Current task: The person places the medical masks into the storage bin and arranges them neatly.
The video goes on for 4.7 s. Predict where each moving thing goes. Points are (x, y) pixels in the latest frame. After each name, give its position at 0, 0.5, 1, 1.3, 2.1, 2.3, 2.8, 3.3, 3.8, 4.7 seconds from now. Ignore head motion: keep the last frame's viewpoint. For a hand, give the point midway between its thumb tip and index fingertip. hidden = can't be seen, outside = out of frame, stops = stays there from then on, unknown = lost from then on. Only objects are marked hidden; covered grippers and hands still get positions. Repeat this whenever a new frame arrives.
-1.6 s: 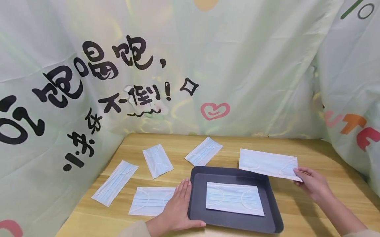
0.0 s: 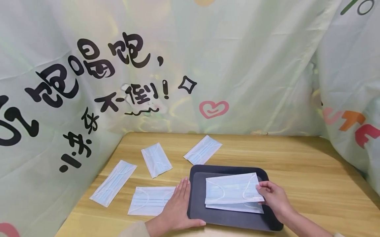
right hand: (262, 189) (263, 191) (264, 190) (263, 192) (268, 204) (269, 205) stops

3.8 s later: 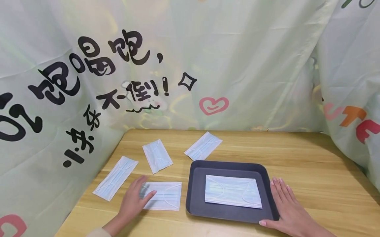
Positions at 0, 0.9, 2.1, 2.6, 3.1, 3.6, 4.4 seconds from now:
light blue medical mask: (156, 196) (156, 195) (156, 196) (156, 194) (157, 189) (156, 179) (183, 176)
left hand: (154, 186) (140, 192) (137, 192) (138, 188) (139, 181) (138, 169) (161, 172)

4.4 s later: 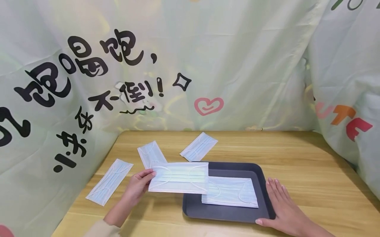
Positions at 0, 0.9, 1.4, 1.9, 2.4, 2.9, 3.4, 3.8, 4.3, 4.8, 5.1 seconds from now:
light blue medical mask: (179, 178) (220, 182) (230, 185) (231, 187) (229, 189) stops
left hand: (157, 174) (200, 176) (209, 178) (211, 181) (209, 182) (206, 183) (204, 178) (189, 169) (155, 165) (148, 172) (152, 174)

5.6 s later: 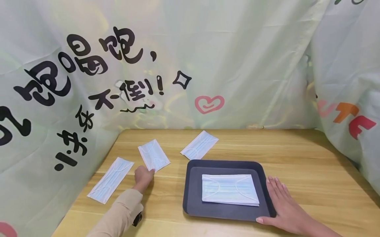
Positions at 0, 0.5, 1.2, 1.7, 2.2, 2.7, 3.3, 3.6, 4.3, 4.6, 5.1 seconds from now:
light blue medical mask: (154, 155) (154, 156) (152, 156) (152, 153) (155, 157) (165, 157) (181, 161) (189, 164) (209, 170) (217, 175) (225, 181)
left hand: (153, 174) (149, 172) (142, 165) (140, 157) (140, 154) (149, 155) (162, 155) (170, 159) (189, 163) (198, 167) (208, 171)

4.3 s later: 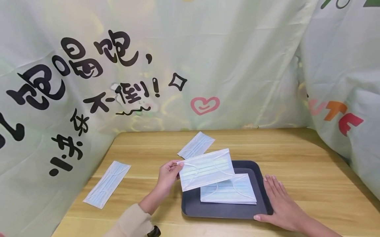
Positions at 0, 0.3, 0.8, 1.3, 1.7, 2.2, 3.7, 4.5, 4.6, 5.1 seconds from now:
light blue medical mask: (206, 170) (215, 175) (223, 180) (227, 185) stops
left hand: (186, 164) (195, 168) (205, 171) (209, 174) (208, 173) (208, 173) (182, 150) (183, 153) (184, 154) (184, 156)

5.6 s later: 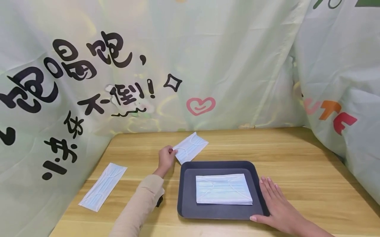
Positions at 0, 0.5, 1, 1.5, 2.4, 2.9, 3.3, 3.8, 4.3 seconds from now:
light blue medical mask: (190, 147) (184, 147) (186, 142) (197, 146) (210, 169) (222, 183) (224, 186) stops
left hand: (178, 151) (173, 142) (175, 136) (177, 140) (190, 162) (203, 171) (205, 175) (204, 177) (199, 175)

